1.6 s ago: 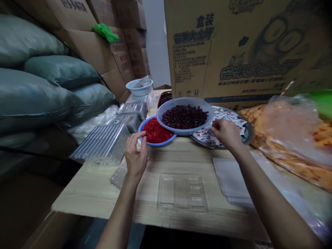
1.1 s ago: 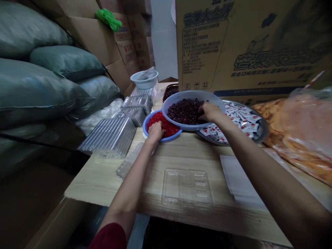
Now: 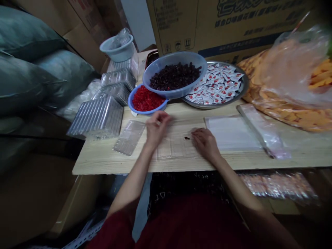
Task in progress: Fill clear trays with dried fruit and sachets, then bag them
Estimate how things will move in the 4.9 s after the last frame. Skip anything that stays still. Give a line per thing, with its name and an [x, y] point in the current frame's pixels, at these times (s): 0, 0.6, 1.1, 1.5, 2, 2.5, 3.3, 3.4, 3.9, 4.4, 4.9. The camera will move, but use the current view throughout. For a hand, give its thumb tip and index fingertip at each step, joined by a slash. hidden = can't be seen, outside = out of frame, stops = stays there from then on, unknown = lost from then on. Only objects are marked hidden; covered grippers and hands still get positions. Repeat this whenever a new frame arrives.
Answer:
red dried fruit piece: [167, 119] [187, 136] [185, 132] stops
pinch of red and dark dried fruit: hidden hidden hidden [131, 85] [149, 79] [166, 73] [187, 140] stops
left hand: [161, 110]/[159, 109] [188, 135]/[189, 135] [151, 102]/[148, 102] [139, 85]/[138, 83] [171, 87]/[172, 85] [167, 73]/[167, 73] [184, 136]/[186, 135] [169, 121]/[171, 121] [150, 102]/[151, 100] [149, 101]/[149, 101] [149, 102]/[149, 103]
right hand: [192, 136]/[189, 137] [198, 146]/[194, 145] [199, 153]/[196, 149] [198, 153]/[195, 148] [199, 152]/[195, 148] [199, 152]/[195, 148] [200, 151]/[196, 148] [199, 151]/[196, 147] [192, 152]/[189, 144] [197, 155]/[194, 150] [198, 155]/[194, 151]

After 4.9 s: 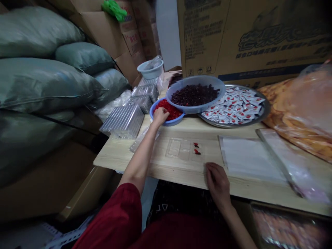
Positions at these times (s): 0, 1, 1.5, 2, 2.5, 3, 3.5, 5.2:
white and red sachet: hidden hidden hidden [208, 136] [187, 143] [190, 146] stops
white and red sachet: hidden hidden hidden [216, 136] [209, 157] [190, 159] stops
pinch of red dried fruit: [168, 113] [198, 159] [201, 161] stops
left hand: [167, 112]/[167, 113] [198, 160]/[203, 158] [195, 167]/[201, 163] [197, 144]/[197, 140] [186, 142]/[190, 143] [190, 157]/[191, 152] [190, 156]/[193, 152] [178, 156]/[180, 150]
right hand: [208, 170]/[205, 165] [230, 135]/[225, 131] [231, 111]/[228, 107] [212, 136]/[211, 135] [208, 157]/[208, 148] [192, 159]/[191, 152] [198, 152]/[191, 150] unknown

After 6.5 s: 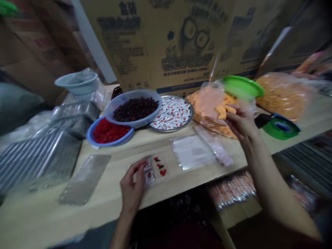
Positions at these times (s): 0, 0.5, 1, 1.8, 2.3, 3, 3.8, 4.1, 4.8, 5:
orange dried mango piece: [222, 112] [127, 168] [134, 165] [132, 167] [132, 172] [133, 179] stops
orange dried mango piece: [230, 110] [151, 163] [146, 170] [134, 173] [134, 180] [134, 189] stops
left hand: [145, 166]/[147, 162] [131, 171]/[132, 166] [135, 170]/[136, 163] [129, 172]/[132, 168] [141, 166]/[139, 151] [144, 174]/[142, 160] [99, 178]/[98, 184] [98, 178]/[100, 181] [89, 178]/[93, 178] [82, 180]/[85, 180]
right hand: [223, 113]/[225, 108] [146, 168]/[148, 159] [142, 174]/[143, 161] [138, 170]/[129, 170] [139, 149]/[129, 156] [183, 158]/[179, 154] [159, 184]/[154, 180] [161, 187]/[159, 183] [164, 191]/[161, 188] [164, 191]/[161, 188]

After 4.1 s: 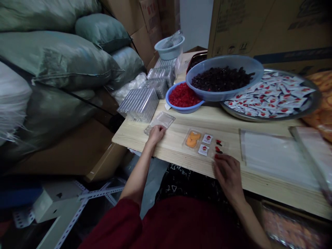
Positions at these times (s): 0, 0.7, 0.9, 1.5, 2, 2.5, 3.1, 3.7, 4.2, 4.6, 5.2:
clear plastic tray lid: [160, 124] [160, 124] [160, 123] [163, 122] [160, 125] [159, 125] [159, 125] [187, 145] [205, 152] [201, 142] [202, 148]
orange dried mango piece: [195, 136] [195, 136] [195, 136] [195, 136] [195, 136] [195, 136] [195, 136] [195, 136] [195, 136] [189, 137] [190, 143]
orange dried mango piece: [191, 142] [191, 142] [191, 142] [191, 142] [191, 142] [191, 142] [191, 142] [191, 142] [191, 142] [188, 144] [189, 150]
dark dried fruit piece: [219, 144] [219, 144] [219, 144] [219, 144] [219, 144] [219, 144] [219, 144] [219, 144] [219, 144] [213, 137] [215, 142]
red dried fruit piece: [218, 142] [218, 142] [218, 142] [218, 142] [218, 142] [218, 142] [218, 142] [218, 142] [218, 142] [212, 136] [214, 141]
pinch of red and dark dried fruit: [218, 150] [218, 150] [218, 150] [218, 150] [218, 150] [218, 150] [218, 150] [218, 150] [218, 150] [214, 143] hidden
pinch of red dried fruit: [221, 157] [221, 157] [221, 157] [221, 157] [221, 157] [221, 157] [221, 157] [221, 157] [221, 157] [214, 149] [224, 157]
left hand: [164, 129]/[165, 132] [161, 126]/[162, 127] [158, 125]/[159, 126] [163, 124]/[163, 126] [165, 132]/[163, 134] [164, 129]/[163, 133] [165, 132]/[166, 130] [176, 143]/[177, 146] [186, 147]/[183, 139] [183, 137]/[183, 133] [186, 143]/[185, 135]
right hand: [215, 165]/[214, 161] [219, 170]/[217, 166] [219, 170]/[217, 166] [214, 159]/[212, 155] [206, 161]/[203, 157] [209, 163]/[207, 158] [209, 165]/[207, 160] [205, 150]/[205, 140] [222, 158]/[227, 149] [217, 144]/[221, 137] [216, 144]/[218, 136]

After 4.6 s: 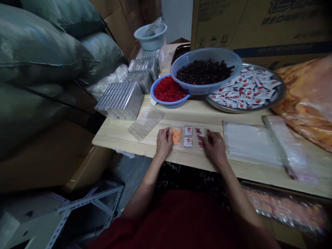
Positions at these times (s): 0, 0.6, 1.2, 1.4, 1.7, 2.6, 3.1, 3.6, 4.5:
clear compartment tray: [188, 137] [189, 142] [197, 156] [197, 156] [198, 156] [189, 142] [207, 142] [214, 148] [228, 150]
clear plastic tray lid: [188, 137] [189, 142] [198, 156] [197, 156] [199, 156] [189, 142] [207, 142] [214, 148] [229, 150]
white and red sachet: [188, 131] [190, 136] [200, 149] [199, 148] [198, 147] [189, 134] [208, 134] [214, 142] [230, 144]
white and red sachet: [188, 142] [191, 147] [201, 164] [202, 164] [202, 163] [196, 146] [214, 147] [220, 155] [234, 159]
orange dried mango piece: [177, 132] [178, 138] [185, 151] [185, 151] [184, 153] [179, 141] [196, 142] [201, 148] [215, 147]
orange dried mango piece: [176, 139] [177, 146] [186, 162] [185, 162] [188, 165] [183, 151] [200, 151] [205, 159] [219, 159]
dark dried fruit piece: [199, 131] [201, 136] [210, 147] [210, 145] [211, 143] [200, 128] [218, 128] hidden hidden
red dried fruit piece: [198, 130] [200, 134] [209, 146] [209, 144] [209, 141] [199, 127] [216, 127] hidden hidden
pinch of red and dark dried fruit: [200, 137] hidden hidden hidden [214, 150] [206, 134] [222, 135] [229, 144] hidden
pinch of red dried fruit: [200, 143] [206, 152] [214, 163] [216, 161] [220, 158] [212, 140] [228, 141] hidden hidden
left hand: [171, 133]/[170, 128] [174, 138]/[172, 131] [189, 156]/[190, 149] [189, 155]/[189, 148] [191, 159]/[189, 149] [186, 147]/[184, 138] [207, 148]/[202, 139] [213, 156]/[210, 150] [228, 156]/[223, 152]
right hand: [203, 137]/[206, 130] [202, 137]/[204, 129] [215, 149]/[218, 141] [220, 151]/[214, 146] [226, 146]/[219, 143] [231, 140]/[236, 147] [238, 143]/[239, 147] [236, 143]/[235, 145] [236, 137]/[232, 137]

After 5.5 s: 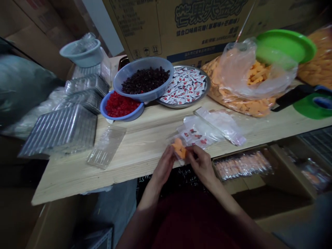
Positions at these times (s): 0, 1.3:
clear compartment tray: [190, 141] [267, 158]
clear plastic tray lid: [190, 141] [267, 158]
clear plastic packaging bag: [196, 136] [261, 155]
right hand: [189, 153]/[185, 151] [297, 165]/[289, 147]

